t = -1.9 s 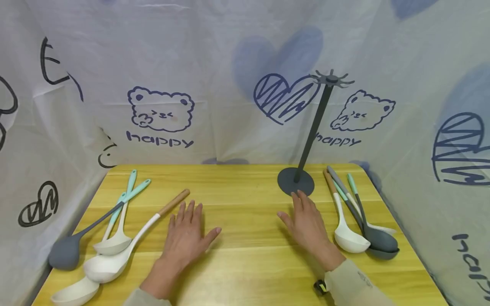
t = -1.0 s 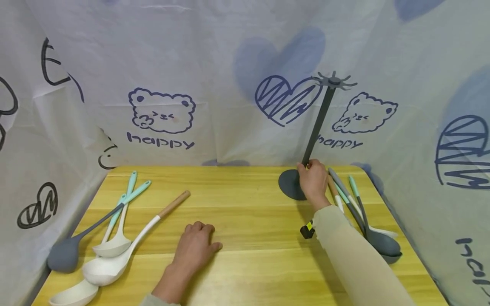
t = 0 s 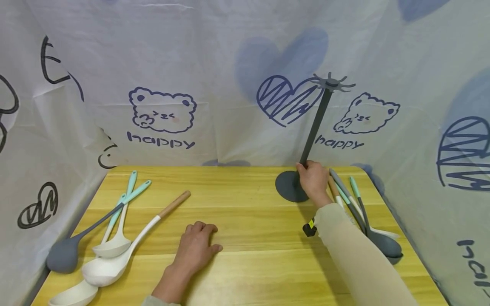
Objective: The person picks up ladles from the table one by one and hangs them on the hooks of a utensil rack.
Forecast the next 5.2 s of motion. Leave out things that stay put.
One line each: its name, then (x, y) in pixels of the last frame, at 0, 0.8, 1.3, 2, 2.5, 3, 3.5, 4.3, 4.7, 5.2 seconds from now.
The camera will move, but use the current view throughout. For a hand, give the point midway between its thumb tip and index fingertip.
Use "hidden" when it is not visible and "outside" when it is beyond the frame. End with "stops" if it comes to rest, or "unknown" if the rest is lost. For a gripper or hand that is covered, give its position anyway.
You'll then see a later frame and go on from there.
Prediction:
dark gray utensil rack: (311, 139) (296, 145) (281, 152) (259, 159) (249, 162) (249, 162) (248, 162) stops
left hand: (220, 234) (220, 234) (220, 234) (220, 234) (220, 234) (220, 235) (219, 233) (219, 231) (224, 215) (246, 194)
right hand: (295, 167) (280, 175) (267, 184) (248, 193) (240, 196) (240, 196) (240, 196) (237, 198) (240, 198) (265, 190)

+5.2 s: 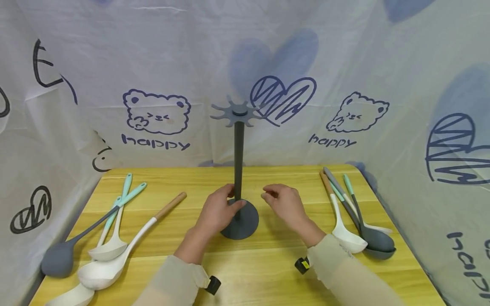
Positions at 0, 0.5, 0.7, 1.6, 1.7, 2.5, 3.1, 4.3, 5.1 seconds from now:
white ladle with wooden handle: (337, 209) (337, 209) (337, 209) (335, 207) (335, 207) (312, 193) (295, 181) (266, 189) (261, 187)
right hand: (260, 189) (305, 178) (322, 183) (326, 197) (325, 198) (304, 187) (289, 173) (259, 188) (255, 185)

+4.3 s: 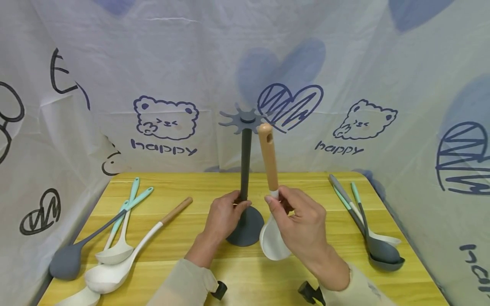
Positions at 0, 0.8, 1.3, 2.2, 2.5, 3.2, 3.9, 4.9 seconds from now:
white ladle with wooden handle: (274, 196) (270, 193) (266, 192) (259, 189) (259, 187) (257, 186) (254, 186) (252, 185)
left hand: (247, 199) (247, 199) (247, 199) (247, 199) (247, 198) (249, 184) stops
right hand: (266, 193) (262, 190) (259, 190) (253, 187) (253, 187) (249, 184) (248, 182) (257, 183)

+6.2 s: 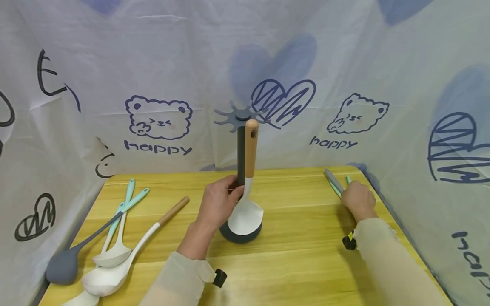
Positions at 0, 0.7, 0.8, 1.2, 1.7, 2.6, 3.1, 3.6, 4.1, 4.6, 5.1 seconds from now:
dark ladle with mint handle: (358, 204) (359, 209) (360, 209) (360, 209) (360, 209) (356, 205) (342, 193) (323, 183) (309, 177) (300, 170) (287, 177)
right hand: (341, 193) (346, 201) (347, 201) (348, 202) (349, 202) (349, 197) (335, 187) (316, 173) (298, 169) (286, 172) (278, 176)

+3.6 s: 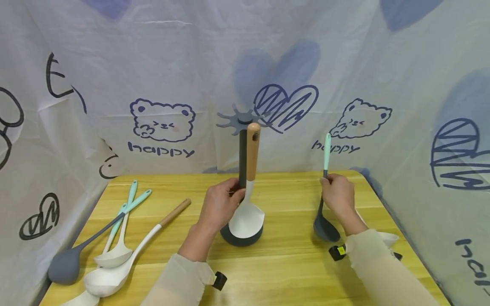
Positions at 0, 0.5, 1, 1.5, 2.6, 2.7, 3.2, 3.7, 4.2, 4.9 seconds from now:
dark ladle with mint handle: (324, 187) (307, 179) (297, 176) (288, 180) (281, 181) (281, 181) (278, 181) (272, 177) (267, 175) (265, 175)
right hand: (318, 177) (300, 172) (288, 175) (280, 180) (273, 182) (273, 182) (270, 181) (265, 176) (259, 176) (258, 176)

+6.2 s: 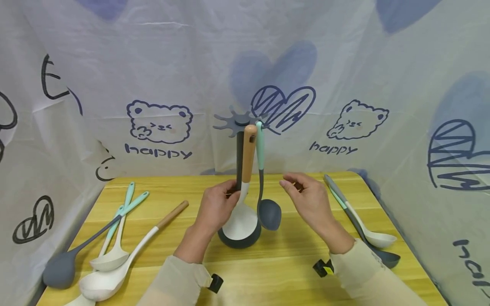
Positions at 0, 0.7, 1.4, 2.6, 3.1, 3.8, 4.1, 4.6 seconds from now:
white ladle with gray handle: (351, 210) (351, 210) (351, 208) (349, 205) (334, 194) (318, 187) (305, 177) (296, 168)
right hand: (278, 179) (315, 183) (339, 202) (338, 199) (321, 185) (305, 173) (295, 166) (284, 160)

